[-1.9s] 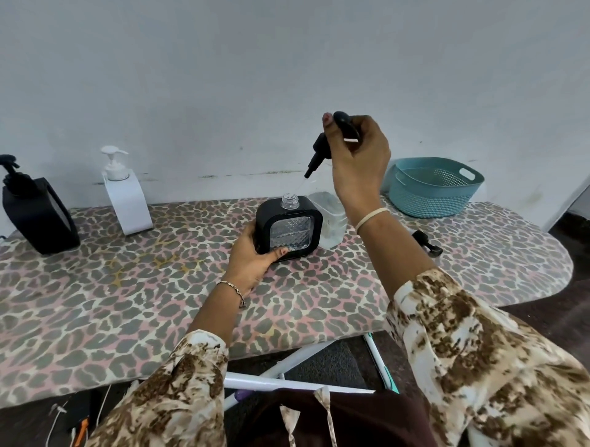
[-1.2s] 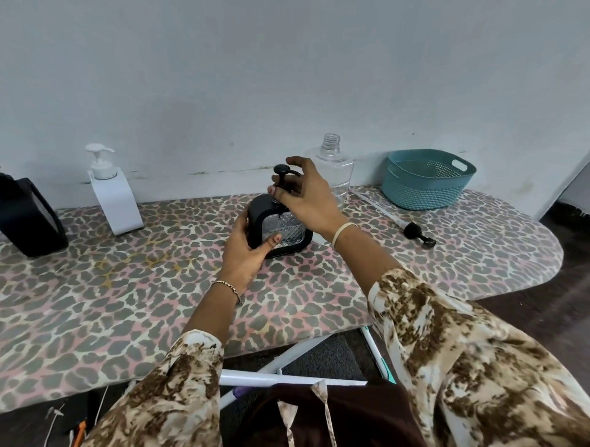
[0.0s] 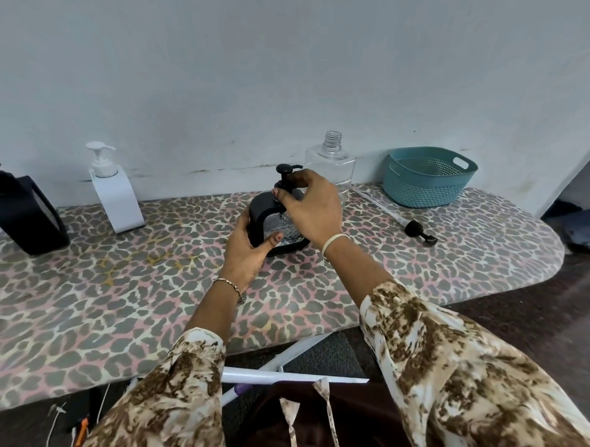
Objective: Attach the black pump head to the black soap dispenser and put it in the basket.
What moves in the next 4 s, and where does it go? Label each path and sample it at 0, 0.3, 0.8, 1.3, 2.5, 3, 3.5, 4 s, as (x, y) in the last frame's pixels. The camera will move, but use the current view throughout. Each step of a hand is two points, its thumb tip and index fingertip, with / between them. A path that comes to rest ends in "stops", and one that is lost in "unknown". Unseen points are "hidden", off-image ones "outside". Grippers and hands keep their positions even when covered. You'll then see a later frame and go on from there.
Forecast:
black soap dispenser with clear window: (279, 224) (279, 224) (279, 223) (279, 224) (282, 224) (314, 232) (402, 205) (447, 145)
black pump head: (285, 177) (283, 178) (282, 177) (282, 177) (284, 182) (320, 184) (423, 145) (474, 93)
left hand: (285, 234)/(260, 204) (284, 234)/(259, 204) (283, 234)/(258, 206) (284, 235)/(258, 207) (282, 237)/(256, 209) (312, 251)/(291, 220) (413, 206)/(396, 187) (424, 179)/(410, 160)
right hand: (278, 188)/(287, 177) (281, 186)/(284, 176) (278, 192)/(284, 180) (278, 190)/(289, 177) (285, 203)/(295, 188) (333, 227)/(331, 199) (435, 180)/(427, 166) (466, 116)/(481, 111)

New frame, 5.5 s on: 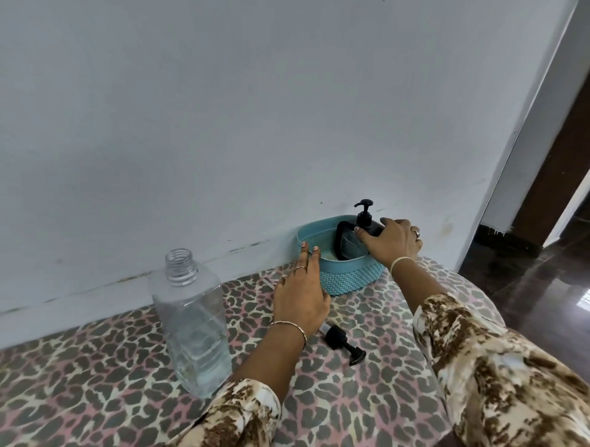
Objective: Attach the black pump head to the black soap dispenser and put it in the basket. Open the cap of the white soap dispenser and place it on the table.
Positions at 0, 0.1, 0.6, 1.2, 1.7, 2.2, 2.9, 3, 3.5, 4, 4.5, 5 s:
white soap dispenser: outside outside outside outside outside outside outside outside (63, 401) (81, 400) (89, 394) (87, 393)
white pump head: outside outside outside outside outside outside outside outside outside (14, 369) (10, 370) (5, 374)
left hand: (327, 288)/(316, 243) (328, 291)/(316, 244) (337, 337)/(319, 289) outside/(134, 410) outside outside outside outside (44, 442)/(1, 395) outside/(38, 385) outside/(47, 389) outside/(42, 394)
right hand: (359, 229)/(378, 230) (360, 230)/(380, 223) (341, 266)/(342, 247) (156, 433)/(156, 398) (50, 446)/(61, 408) (31, 408)/(59, 370) (22, 395)/(50, 345) outside/(43, 331) outside/(30, 346) outside/(48, 350) (1, 398)/(48, 345) outside/(51, 331)

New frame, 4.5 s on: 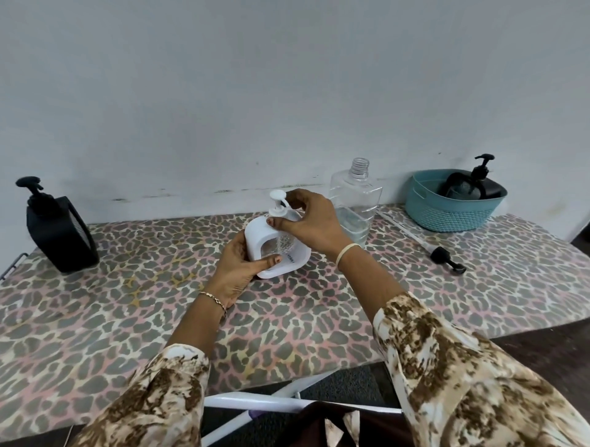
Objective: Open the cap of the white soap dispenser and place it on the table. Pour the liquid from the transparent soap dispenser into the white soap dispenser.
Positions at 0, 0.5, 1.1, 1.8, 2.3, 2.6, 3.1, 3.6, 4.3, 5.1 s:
white soap dispenser: (277, 245) (276, 244) (276, 245) (276, 244) (275, 244) (279, 241) (283, 238) (289, 236) stops
white pump head: (278, 204) (281, 203) (279, 204) (280, 203) (284, 197) (322, 182) (431, 210) (427, 256) (406, 257) (402, 262)
left hand: (278, 261)/(266, 231) (282, 264)/(265, 233) (283, 264)/(264, 233) (284, 263)/(263, 234) (284, 263)/(262, 235) (284, 263)/(262, 235) (302, 256)/(267, 234) (304, 257)/(278, 235) (305, 255)/(279, 235) (302, 254)/(277, 241)
right hand: (268, 219)/(281, 202) (266, 219)/(287, 193) (267, 218)/(287, 209) (269, 216)/(283, 206) (273, 210)/(284, 199) (303, 190)/(309, 187) (412, 212)/(429, 196) (409, 259)/(429, 251) (384, 256)/(409, 237) (327, 220)/(349, 201)

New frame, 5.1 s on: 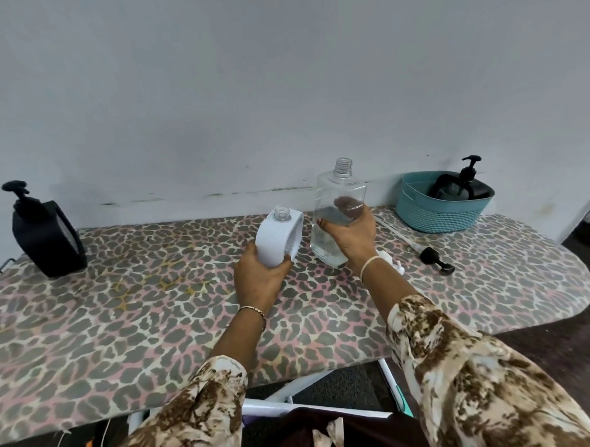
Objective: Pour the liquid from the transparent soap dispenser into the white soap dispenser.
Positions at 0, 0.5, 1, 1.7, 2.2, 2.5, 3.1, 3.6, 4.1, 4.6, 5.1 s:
transparent soap dispenser bottle: (336, 214) (344, 214) (341, 220) (346, 216) (348, 213) stops
right hand: (316, 222)/(337, 202) (335, 225)/(339, 199) (349, 231)/(334, 207) (351, 223)/(332, 206) (353, 212)/(332, 200) (352, 209)/(333, 198) (352, 205)/(334, 196) stops

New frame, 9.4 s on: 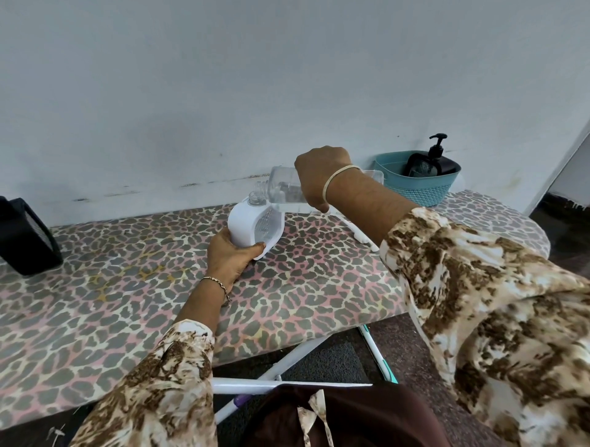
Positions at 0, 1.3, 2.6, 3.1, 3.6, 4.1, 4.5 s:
right hand: (314, 185)/(308, 172) (314, 185)/(307, 174) (306, 181)/(306, 171) (309, 182)/(305, 171) (307, 181)/(306, 171) (311, 183)/(306, 172) (321, 213)/(312, 185)

